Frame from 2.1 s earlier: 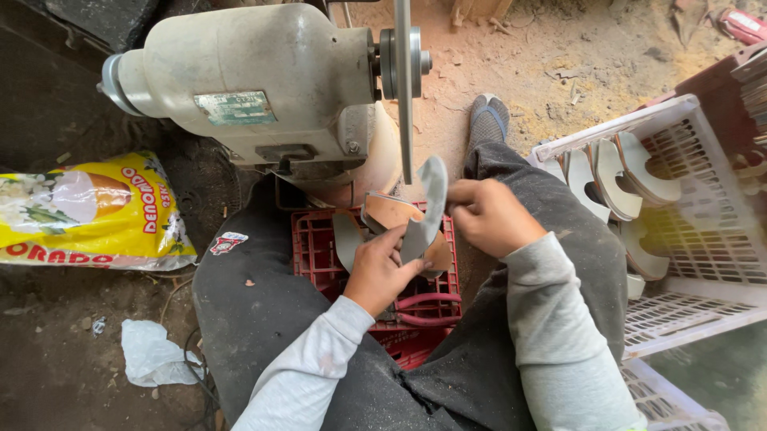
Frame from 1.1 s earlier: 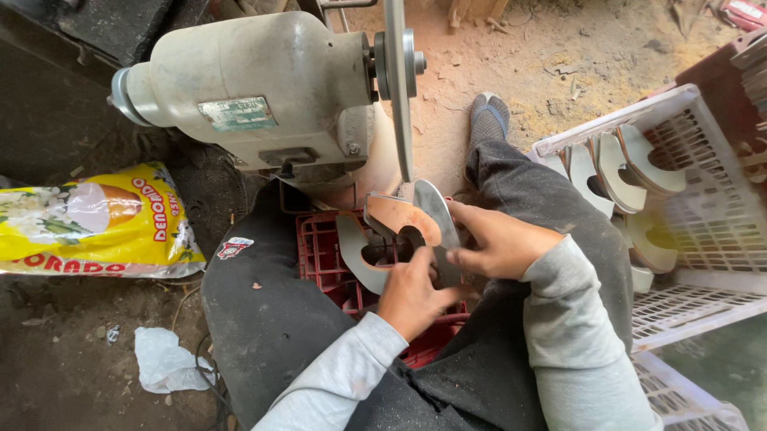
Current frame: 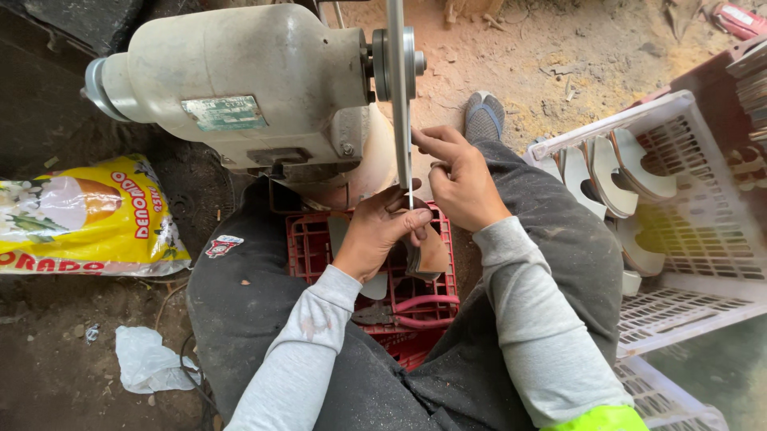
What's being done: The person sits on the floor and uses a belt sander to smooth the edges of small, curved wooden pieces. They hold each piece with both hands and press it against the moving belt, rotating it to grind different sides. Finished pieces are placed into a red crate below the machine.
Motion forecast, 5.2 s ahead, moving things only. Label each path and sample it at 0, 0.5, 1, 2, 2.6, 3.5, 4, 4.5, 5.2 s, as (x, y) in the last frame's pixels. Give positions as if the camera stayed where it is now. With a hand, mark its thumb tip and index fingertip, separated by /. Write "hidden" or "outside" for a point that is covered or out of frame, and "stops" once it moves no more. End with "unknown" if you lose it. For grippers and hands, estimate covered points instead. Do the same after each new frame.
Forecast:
curved gray wooden piece: (410, 174) (403, 211) (396, 186) (391, 203) (389, 230) (378, 235) (375, 238) (410, 232) (410, 232)
curved gray wooden piece: (338, 237) (338, 237) (338, 237) (338, 237) (338, 237) (338, 237) (331, 270) (315, 288) (443, 233)
left hand: (424, 216)/(423, 188) (428, 267)/(423, 226) (421, 223)/(424, 195) (427, 243)/(423, 207) (409, 277)/(384, 226) (357, 253)/(347, 244) (352, 239)/(317, 210) (342, 249)/(324, 218) (447, 278)/(422, 236)
right hand: (444, 170)/(412, 131) (443, 205)/(408, 178) (433, 166)/(412, 135) (436, 179)/(413, 158) (448, 228)/(432, 223) (416, 214)/(404, 201) (423, 202)/(404, 185) (395, 243)/(393, 232) (451, 206)/(454, 201)

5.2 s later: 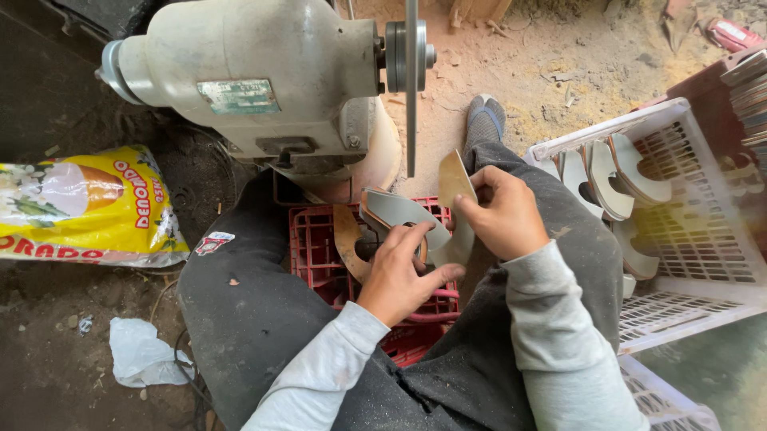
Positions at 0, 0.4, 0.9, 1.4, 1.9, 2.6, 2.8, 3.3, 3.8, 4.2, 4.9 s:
curved gray wooden piece: (459, 215) (440, 158) (431, 163) (422, 161) (432, 174) (447, 216) (460, 244) (406, 229) (438, 235) (455, 187) (431, 162)
left hand: (454, 270)/(430, 229) (426, 220)/(422, 199) (420, 223)/(422, 204) (420, 232)/(415, 207) (423, 253)/(416, 222) (453, 283)/(437, 258) (460, 284)/(436, 267) (405, 248)/(402, 249) (414, 246)/(415, 237) (444, 252)/(429, 210) (424, 225)/(429, 208)
right hand: (459, 199)/(461, 195) (441, 160)/(431, 141) (443, 171)/(421, 141) (438, 169)/(421, 145) (447, 187)/(427, 171) (456, 224)/(444, 210) (453, 239)/(448, 225) (416, 234)/(422, 233) (445, 241)/(444, 233) (452, 191)/(457, 182) (441, 179)/(419, 141)

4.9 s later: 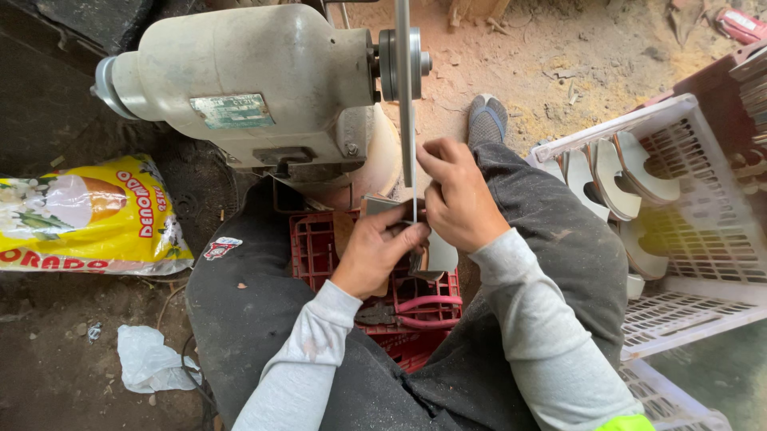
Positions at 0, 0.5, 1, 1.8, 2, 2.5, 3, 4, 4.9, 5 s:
curved gray wooden piece: (415, 182) (426, 185) (412, 179) (441, 224) (423, 190) (412, 175) (417, 190) (412, 179) (414, 183) (408, 178)
left hand: (423, 229)/(429, 211) (431, 244)/(428, 213) (420, 223)/(426, 213) (431, 270)/(413, 217) (429, 240)/(417, 207) (421, 215)/(430, 208) (430, 240)/(422, 215) (421, 226)/(428, 211) (428, 233)/(430, 214) (419, 217)/(426, 204)
right hand: (439, 182)/(416, 144) (440, 181)/(427, 166) (433, 178)/(409, 143) (472, 213)/(458, 201) (469, 167)/(443, 152) (443, 177)/(413, 142) (448, 183)/(423, 170) (444, 175)/(415, 144) (439, 182)/(418, 158) (437, 168)/(412, 134)

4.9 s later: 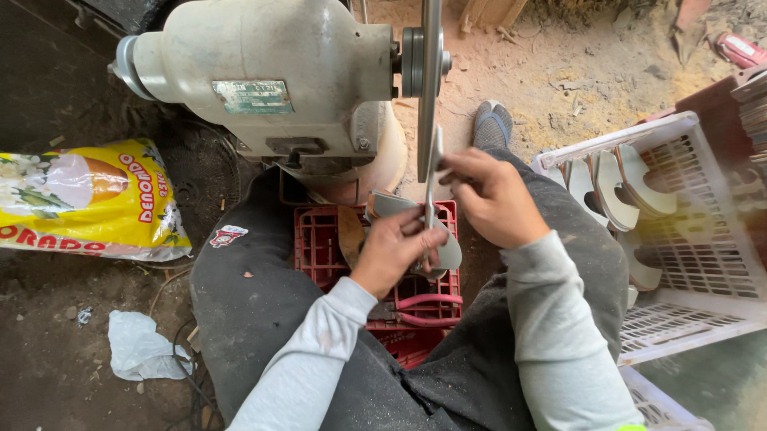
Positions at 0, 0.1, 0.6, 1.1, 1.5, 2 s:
curved gray wooden piece: (431, 182) (426, 177) (419, 216) (477, 208) (447, 180) (432, 172)
left hand: (443, 233)/(443, 214) (435, 216)/(441, 204) (408, 263)/(392, 219) (445, 252)/(417, 214) (453, 236)/(449, 208) (439, 211)/(445, 204)
right hand: (457, 183)/(437, 158) (456, 169)/(433, 134) (478, 194)/(451, 189) (481, 206)/(488, 200) (465, 183)/(451, 165) (454, 176)/(436, 137)

